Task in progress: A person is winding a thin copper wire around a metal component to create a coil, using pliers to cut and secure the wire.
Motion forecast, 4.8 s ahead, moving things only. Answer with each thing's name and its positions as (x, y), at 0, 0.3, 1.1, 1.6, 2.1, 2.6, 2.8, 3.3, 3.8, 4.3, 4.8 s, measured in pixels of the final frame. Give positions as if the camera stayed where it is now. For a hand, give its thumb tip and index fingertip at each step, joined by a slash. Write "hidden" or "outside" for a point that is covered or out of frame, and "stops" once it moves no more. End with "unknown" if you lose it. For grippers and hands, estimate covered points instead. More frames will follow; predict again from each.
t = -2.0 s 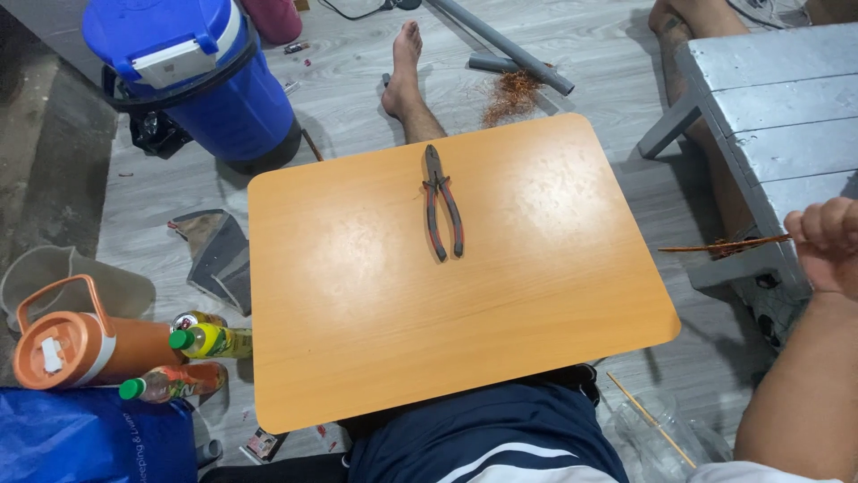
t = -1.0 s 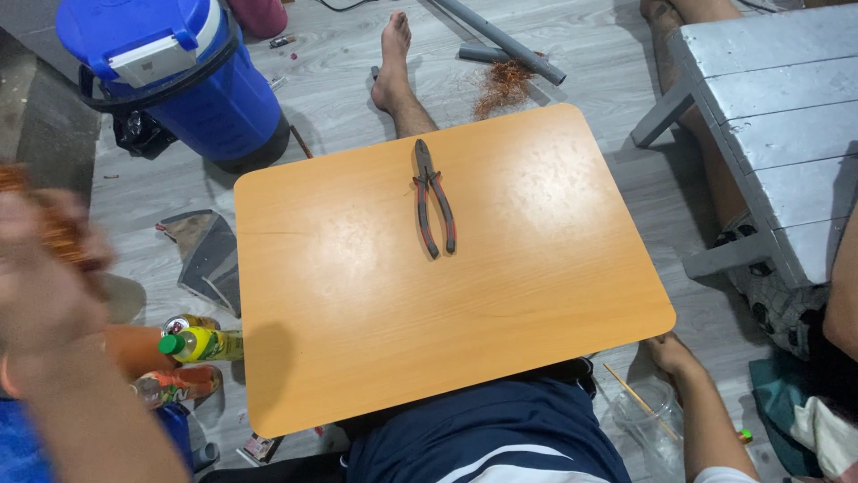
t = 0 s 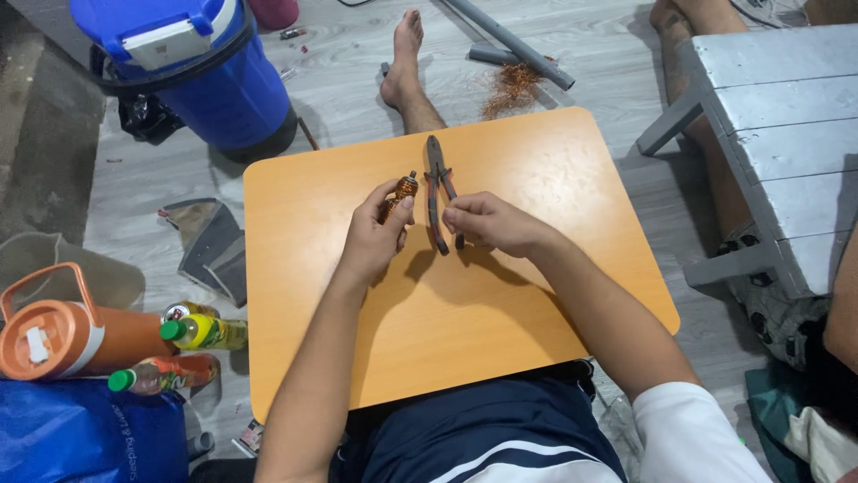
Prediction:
copper wire coil on a metal shaft: (395, 199) (412, 213) (419, 253) (414, 218) (424, 258) (430, 255) (420, 249) (413, 215) (408, 197) (391, 196) (390, 192)
left hand: (406, 198)/(409, 182) (417, 214)/(427, 202) (432, 276)/(424, 246) (428, 232)/(406, 216) (431, 284)/(424, 263) (431, 274)/(427, 257) (423, 270)/(416, 250) (428, 227)/(408, 214) (409, 198)/(414, 176) (409, 193)/(399, 171) (399, 190)/(391, 170)
right hand: (447, 211)/(449, 228) (449, 210)/(451, 227) (444, 222)/(446, 239) (440, 232)/(437, 244) (447, 235)/(451, 249) (446, 230)/(449, 244) (442, 232)/(444, 247) (442, 212)/(432, 216) (445, 208)/(436, 216) (430, 221)/(419, 231) (444, 211)/(444, 206)

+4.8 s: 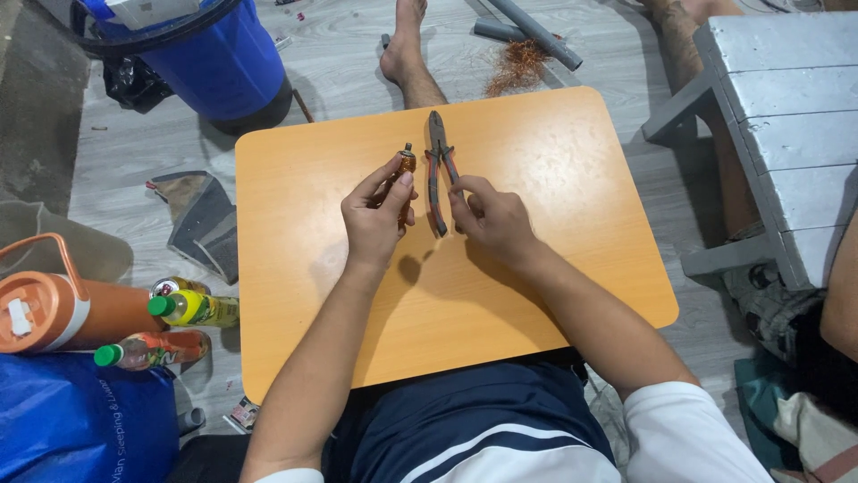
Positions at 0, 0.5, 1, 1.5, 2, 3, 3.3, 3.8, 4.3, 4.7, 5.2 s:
copper wire coil on a metal shaft: (398, 177) (400, 179) (403, 181) (382, 171) (399, 179) (396, 182) (414, 198) (450, 241) (433, 222) (435, 218) (435, 252)
left hand: (408, 176)/(400, 155) (408, 173)/(402, 154) (417, 181)/(409, 156) (394, 169)/(387, 149) (412, 179)/(402, 155) (413, 184)/(400, 158) (417, 180)/(418, 162) (454, 260)/(467, 222) (442, 253)/(424, 216) (437, 240)/(438, 220) (440, 270)/(439, 251)
right hand: (453, 199)/(453, 194) (457, 194)/(446, 194) (453, 212)/(441, 215) (453, 201)/(440, 191) (445, 214)/(447, 217) (437, 214)/(440, 168) (438, 194)/(426, 204) (460, 204)/(459, 216) (457, 213)/(454, 228) (454, 230)/(451, 244) (458, 235)/(461, 251)

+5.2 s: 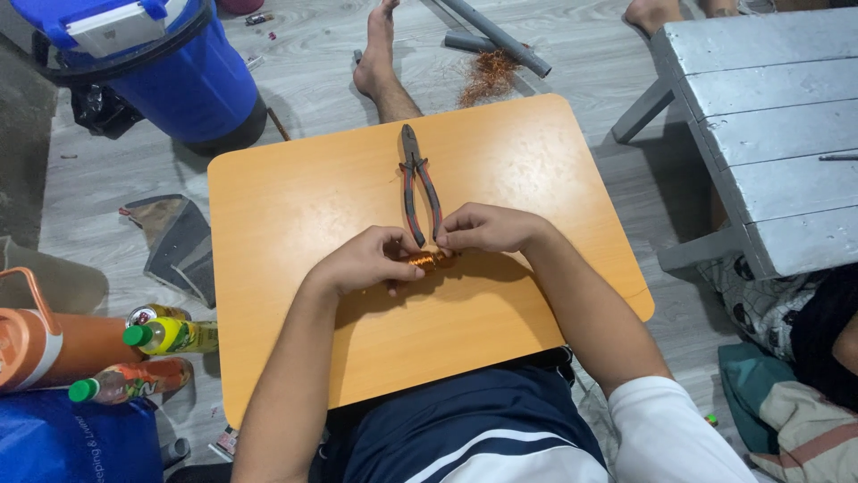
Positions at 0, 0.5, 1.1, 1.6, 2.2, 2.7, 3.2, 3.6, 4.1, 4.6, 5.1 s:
copper wire coil on a metal shaft: (417, 260) (408, 224) (410, 247) (420, 267) (408, 243) (416, 266) (422, 283) (408, 254) (422, 266) (424, 260) (425, 246)
thin teal-tipped stick wound with copper wire: hidden hidden hidden hidden hidden hidden hidden hidden (615, 365) (633, 260) (622, 238)
left hand: (422, 278)/(421, 259) (405, 221)/(407, 218) (421, 248)/(419, 248) (418, 262)/(421, 267) (406, 235)/(410, 240) (421, 265)/(420, 269) (421, 280)/(422, 279) (408, 245)/(413, 252) (422, 269)/(425, 267) (422, 260)/(429, 258) (427, 241)/(428, 243)
right hand: (438, 242)/(441, 257) (429, 246)/(431, 264) (437, 247)/(440, 263) (432, 255)/(440, 270) (434, 265)/(435, 283) (437, 252)/(445, 268) (449, 232)/(456, 250) (459, 247)/(467, 265) (461, 248)/(474, 265) (461, 254)/(468, 276) (461, 252)/(473, 276)

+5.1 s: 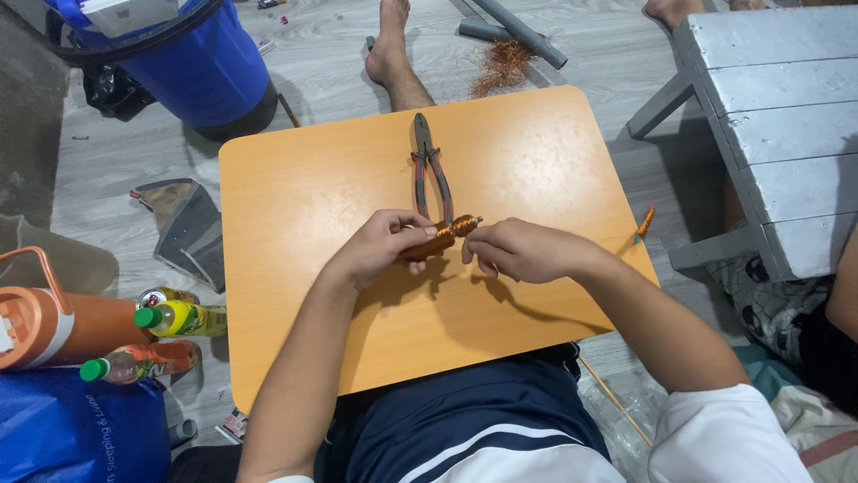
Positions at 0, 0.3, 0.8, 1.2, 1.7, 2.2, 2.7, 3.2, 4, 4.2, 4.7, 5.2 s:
copper wire coil on a metal shaft: (436, 237) (443, 247) (442, 252) (435, 253) (427, 238) (444, 290) (420, 243) (427, 243) (442, 271) (439, 255) (417, 219) (441, 266)
thin teal-tipped stick wound with copper wire: (638, 235) (630, 229) (618, 238) (618, 243) (615, 238) (617, 229) (609, 245) (593, 231) (588, 232) (588, 232) (533, 250) (539, 258)
left hand: (437, 232)/(438, 234) (441, 243)/(453, 241) (448, 251)/(445, 253) (427, 247)/(439, 248) (426, 226)/(430, 238) (441, 285)/(443, 288) (417, 230)/(432, 239) (435, 232)/(438, 242) (442, 278)/(443, 270) (449, 265)/(444, 263) (417, 210)/(424, 213) (445, 272)/(442, 269)
right hand: (472, 244)/(483, 269) (489, 246)/(506, 273) (470, 243)/(473, 260) (474, 256)/(488, 274) (466, 254)/(454, 266) (462, 216)/(482, 236) (464, 252)/(470, 269) (457, 243)/(464, 253) (446, 229)/(469, 240) (452, 232)/(467, 247) (440, 220)/(440, 236) (442, 247)/(444, 255)

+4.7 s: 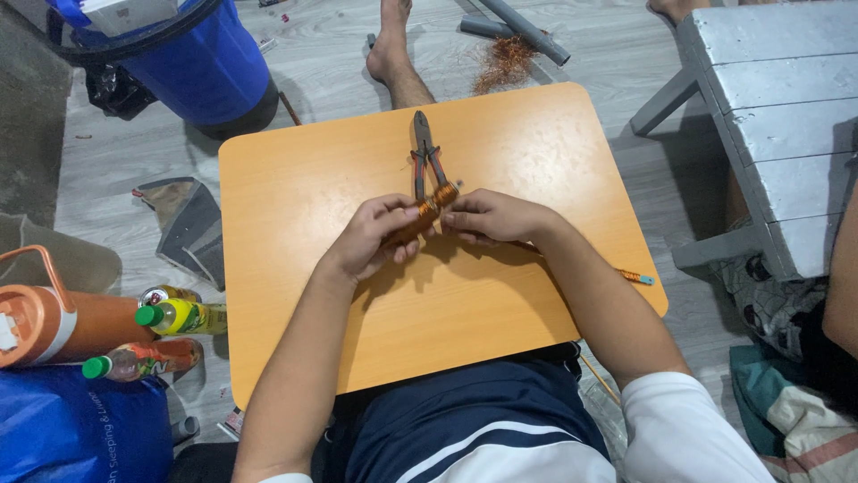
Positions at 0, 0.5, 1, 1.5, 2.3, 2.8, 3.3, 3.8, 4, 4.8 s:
copper wire coil on a metal shaft: (420, 217) (443, 264) (425, 215) (424, 208) (421, 195) (422, 196) (420, 195) (419, 196) (423, 203) (426, 199)
thin teal-tipped stick wound with copper wire: (536, 248) (542, 256) (536, 253) (533, 243) (472, 204) (469, 201) (513, 240) (518, 231) (519, 231) (537, 239)
left hand: (420, 209)/(426, 211) (448, 270)/(445, 267) (427, 212)/(428, 211) (421, 199)/(428, 202) (434, 209)/(424, 198) (438, 207)/(417, 176) (443, 210)/(411, 167) (437, 208)/(425, 198) (417, 191)/(417, 204) (421, 193)/(417, 197)
right hand: (442, 218)/(443, 234) (445, 245)/(446, 253) (451, 225)/(440, 235) (452, 210)/(431, 211) (443, 203)/(428, 187) (443, 200)/(431, 185) (449, 193)/(436, 187) (440, 204)/(435, 191) (443, 203)/(437, 191) (453, 199)/(444, 198)

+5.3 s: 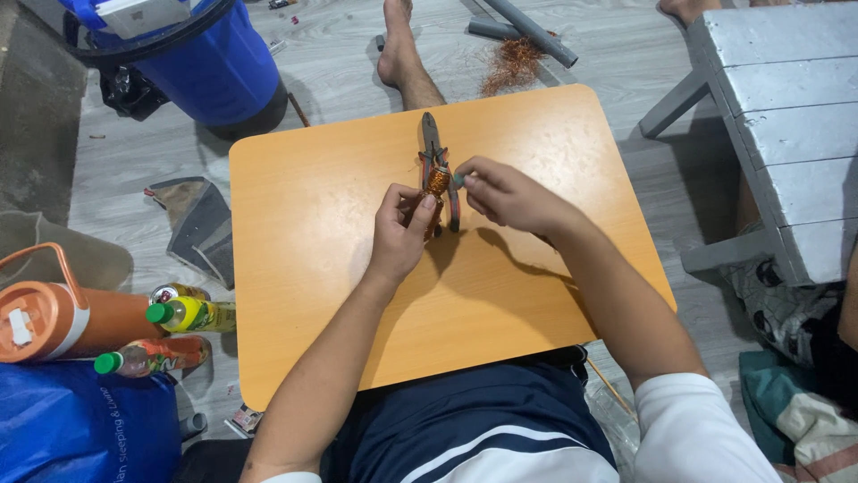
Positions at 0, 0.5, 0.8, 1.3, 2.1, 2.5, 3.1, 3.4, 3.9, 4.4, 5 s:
copper wire coil on a metal shaft: (433, 199) (425, 200) (431, 201) (420, 196) (414, 196) (427, 216) (424, 222) (377, 196) (400, 206) (409, 226) (390, 218)
thin teal-tipped stick wound with copper wire: (539, 236) (557, 249) (570, 251) (579, 248) (616, 213) (626, 206) (653, 196) (646, 314) (620, 274) (679, 169) (657, 171)
left hand: (430, 196)/(425, 199) (418, 190)/(419, 194) (424, 194)/(421, 195) (413, 188)/(414, 189) (403, 182)/(408, 187) (422, 200)/(421, 201) (421, 207)/(422, 206) (365, 174)/(369, 178) (397, 187)/(399, 190) (405, 213)/(409, 213) (384, 203)/(388, 203)
right hand: (472, 181)/(452, 186) (471, 210)/(461, 216) (494, 227)/(500, 247) (513, 234)/(510, 239) (566, 185)/(560, 203) (592, 138)/(584, 156) (632, 137)/(616, 160) (555, 313)/(535, 317) (597, 282)/(577, 289) (655, 133)/(650, 142) (631, 138)/(631, 152)

